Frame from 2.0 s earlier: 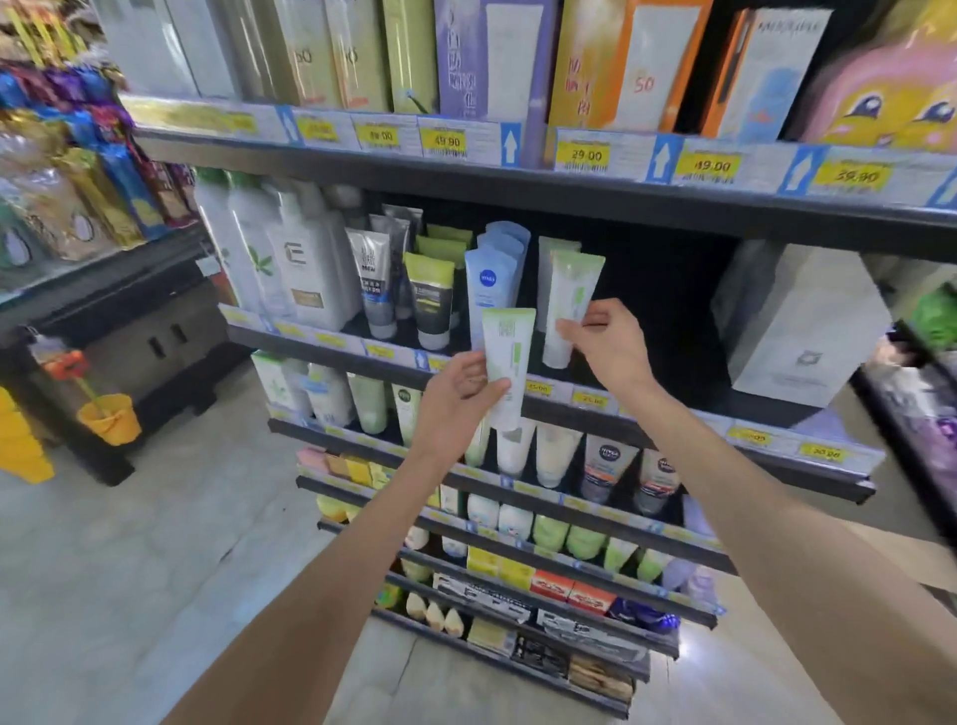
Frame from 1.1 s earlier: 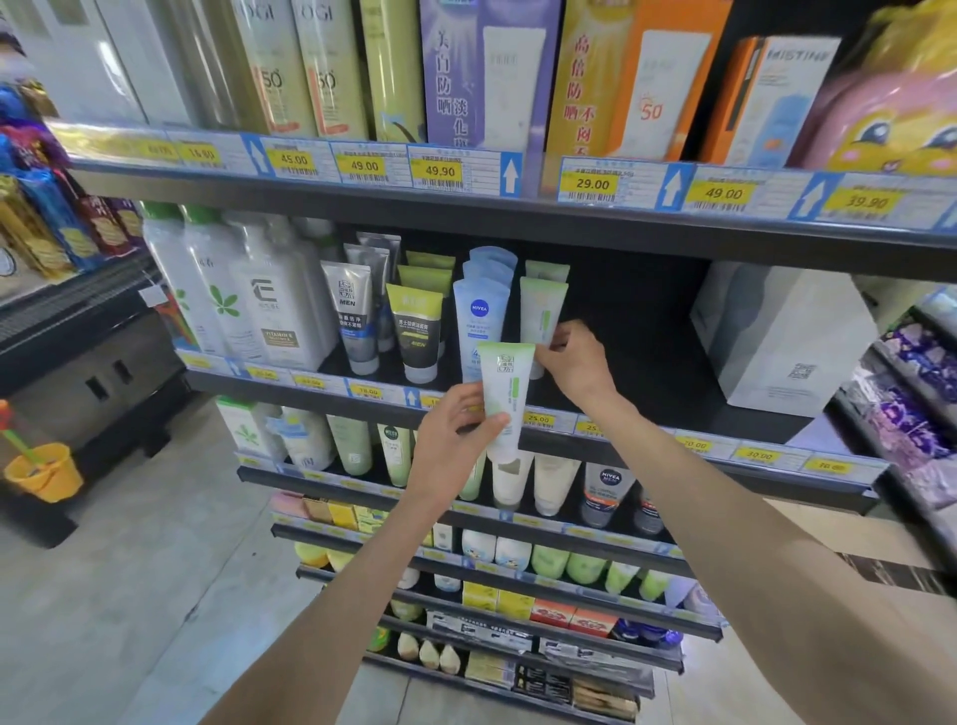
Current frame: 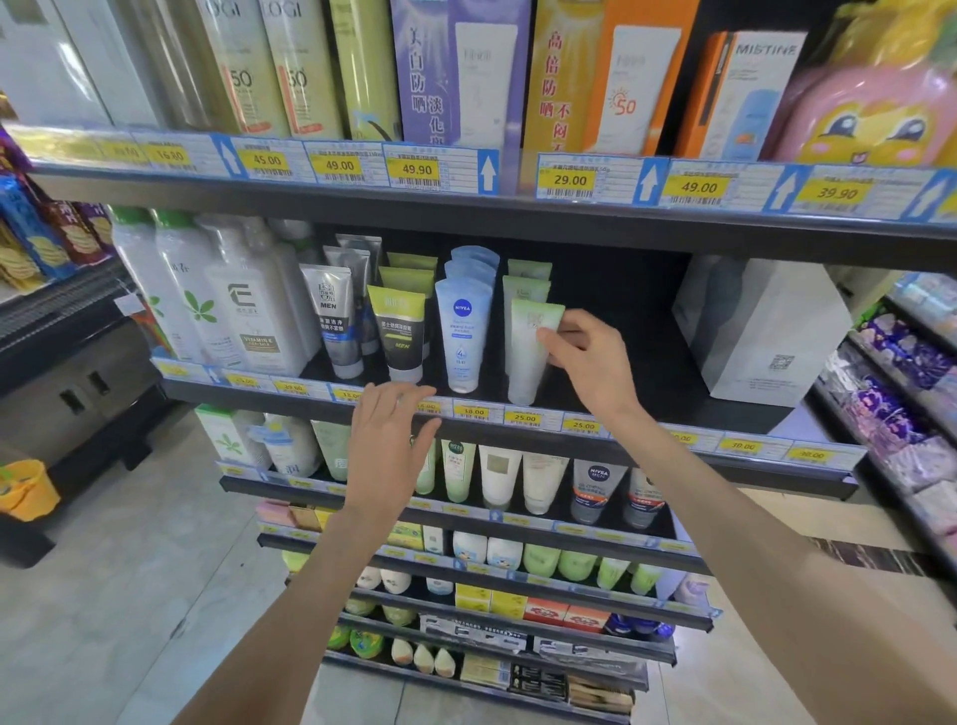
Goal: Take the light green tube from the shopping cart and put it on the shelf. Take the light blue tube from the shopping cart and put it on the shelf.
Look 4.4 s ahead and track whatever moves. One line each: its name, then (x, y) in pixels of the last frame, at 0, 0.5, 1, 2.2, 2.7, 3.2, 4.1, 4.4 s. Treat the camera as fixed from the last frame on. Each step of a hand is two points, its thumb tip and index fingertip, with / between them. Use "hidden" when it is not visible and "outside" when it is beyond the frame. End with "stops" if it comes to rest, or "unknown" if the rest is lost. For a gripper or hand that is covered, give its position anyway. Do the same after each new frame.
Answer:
light green tube with white cap: (529, 350) (524, 348) (520, 343) (544, 378) hidden hidden hidden hidden
left hand: (432, 419)/(426, 390) (434, 420)/(426, 394) (435, 424)/(425, 392) outside outside unknown
right hand: (544, 333)/(541, 324) (527, 357)/(538, 340) (521, 357)/(535, 337) outside outside unknown

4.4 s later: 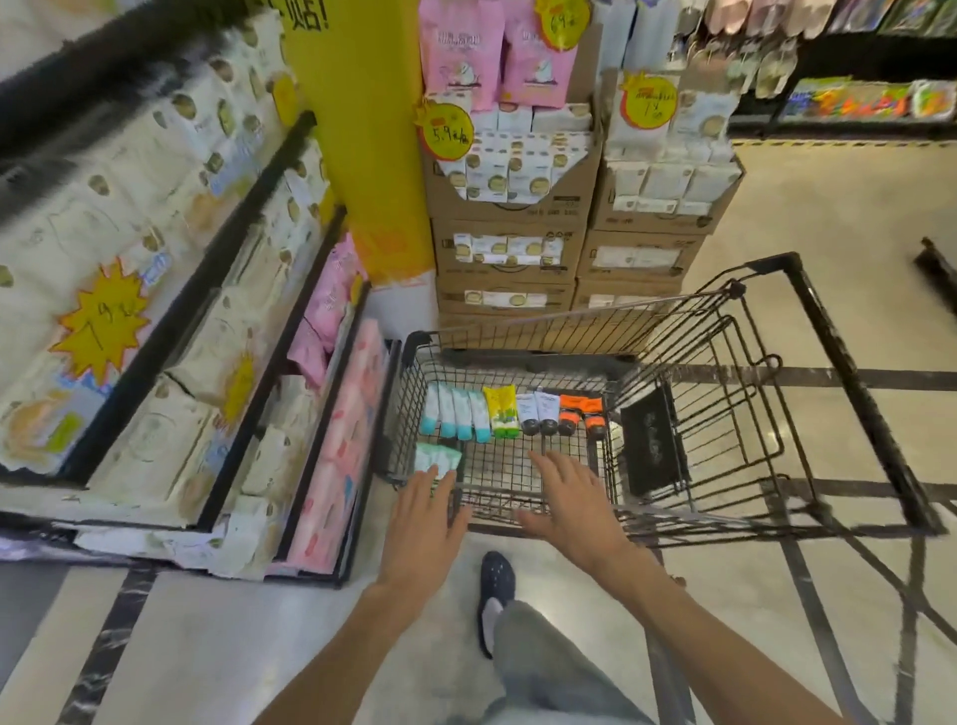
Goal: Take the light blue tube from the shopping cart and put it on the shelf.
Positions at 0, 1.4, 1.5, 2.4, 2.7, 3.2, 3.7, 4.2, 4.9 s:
light green tube with green cap: (447, 462) (447, 462) (447, 462) (471, 473) (480, 472) (495, 420) (459, 407) (341, 623) hidden
light green tube with green cap: (426, 459) (452, 469) (452, 471) (438, 475) (438, 471) (445, 429) (412, 448) (326, 703) hidden
left hand: (464, 501)/(449, 466) (454, 471)/(444, 461) (454, 473)/(439, 463) (439, 463)/(431, 459) (440, 460)/(434, 456) (447, 420)/(437, 411) (422, 436)/(406, 439) (343, 707)/outside unknown
right hand: (513, 506)/(534, 448) (494, 476)/(510, 466) (493, 479)/(509, 471) (469, 472)/(480, 478) (480, 477)/(490, 480) (495, 428)/(503, 428) (464, 411)/(465, 410) (351, 614)/(350, 615) unknown

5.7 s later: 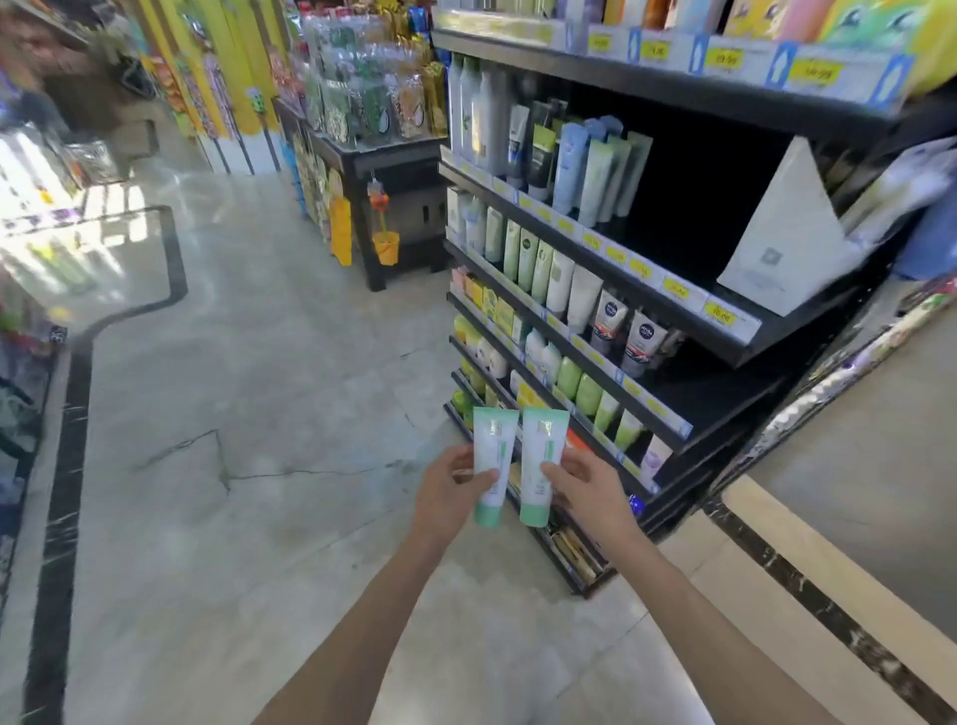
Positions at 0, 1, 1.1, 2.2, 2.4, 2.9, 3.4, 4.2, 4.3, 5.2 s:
light green tube with green cap: (540, 465) (562, 147) (571, 138) (595, 152) (585, 123) stops
light green tube with green cap: (492, 463) (548, 222) (554, 219) (557, 216) (562, 205) (601, 173) (609, 189) stops
left hand: (496, 471)/(484, 455) (550, 231)/(551, 221) (556, 230)/(557, 220) (558, 226)/(559, 215) (563, 215)/(566, 202) (563, 205)/(569, 189) (549, 231)/(556, 209) (551, 233)/(556, 210) (550, 232)/(557, 208) (548, 389)/(581, 361)
right hand: (546, 467)/(545, 459) (618, 196)/(626, 195) (627, 188)/(632, 184) (629, 195)/(648, 190) (632, 179)/(650, 178) (621, 166)/(625, 160) (618, 187)/(631, 179) (608, 212)/(634, 207) (608, 211)/(647, 202) (564, 425)/(641, 418)

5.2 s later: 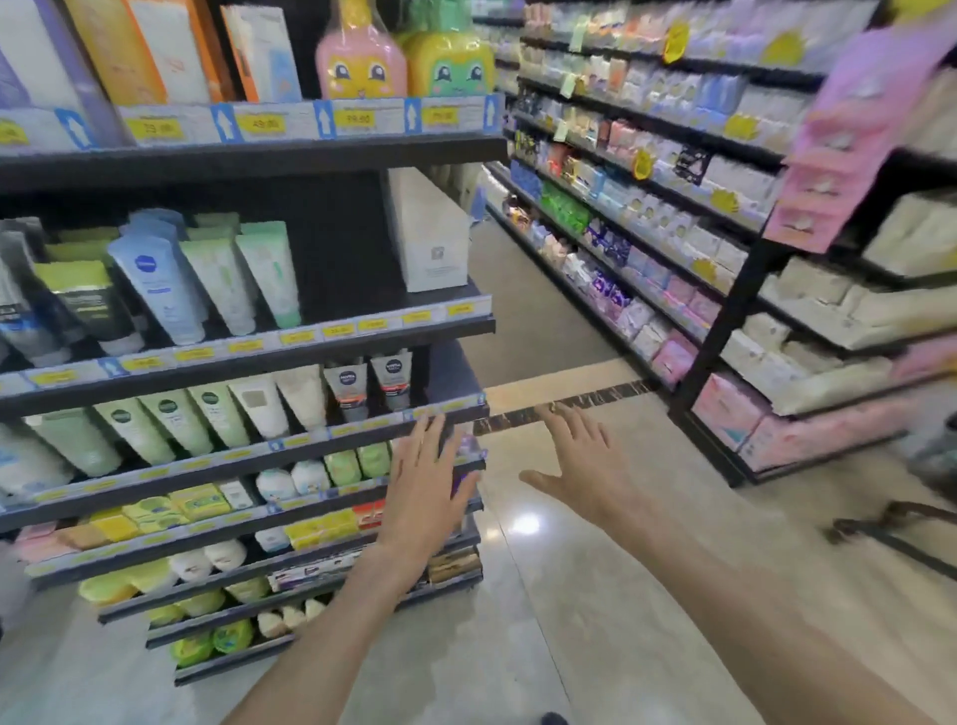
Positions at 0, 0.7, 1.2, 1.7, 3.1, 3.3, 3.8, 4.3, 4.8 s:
light blue tube: hidden (954, 461) (954, 461) (954, 461) (954, 461) (953, 458) (937, 471) (932, 480) (929, 476)
left hand: (475, 465)/(459, 421) (869, 530)/(854, 487) outside outside outside outside outside outside/(955, 463) outside/(951, 458)
right hand: (520, 468)/(544, 405) (912, 554)/(950, 512) outside outside outside outside outside outside outside

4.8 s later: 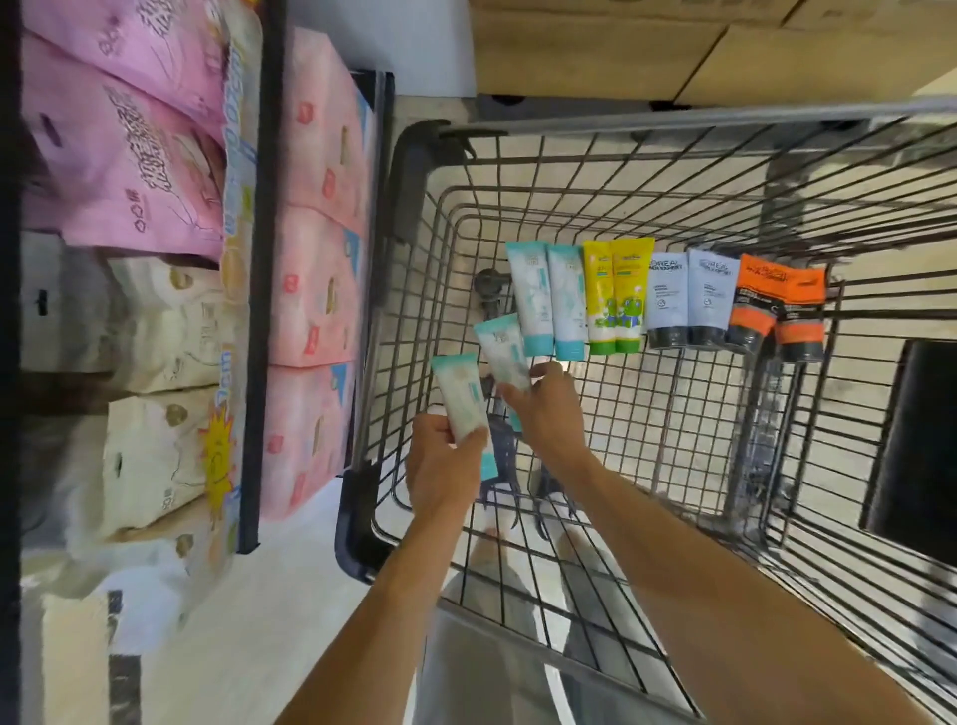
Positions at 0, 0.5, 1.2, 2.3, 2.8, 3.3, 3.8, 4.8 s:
light blue tube: (507, 362) (587, 441) outside hidden hidden hidden hidden hidden
light blue tube: (465, 410) (497, 416) (548, 535) outside outside outside outside hidden
left hand: (480, 425)/(453, 423) (508, 447)/(488, 422) (621, 719)/(592, 694) outside outside unknown
right hand: (496, 386)/(526, 377) (575, 455)/(606, 452) outside/(813, 655) outside unknown

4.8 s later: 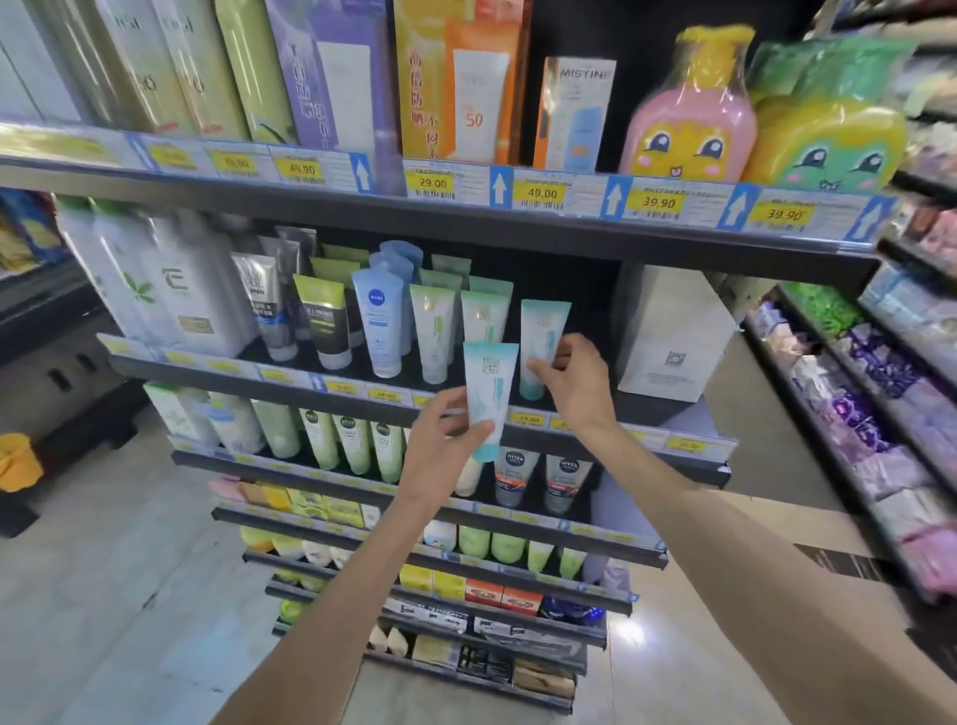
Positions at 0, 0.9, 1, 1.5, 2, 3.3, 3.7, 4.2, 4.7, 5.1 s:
light blue tube: (540, 347) (536, 304) (535, 300) (533, 295) (527, 269) stops
light blue tube: (487, 398) (483, 401) (483, 402) (485, 402) (496, 390) (535, 326) (530, 314) stops
left hand: (488, 420)/(472, 392) (485, 427)/(469, 402) (485, 428)/(469, 402) (484, 429)/(470, 403) (496, 419)/(486, 386) (442, 417)/(443, 388) (442, 416)/(442, 389) (441, 419)/(442, 389) (462, 436)/(456, 387) (614, 513)/(607, 451)
right hand: (531, 363)/(549, 349) (526, 327)/(544, 320) (525, 323)/(543, 317) (522, 325)/(541, 315) (518, 371)/(516, 359) (535, 348)/(546, 333) (530, 334)/(541, 323) (528, 332)/(538, 322) (550, 372)/(586, 333) (686, 508)/(742, 435)

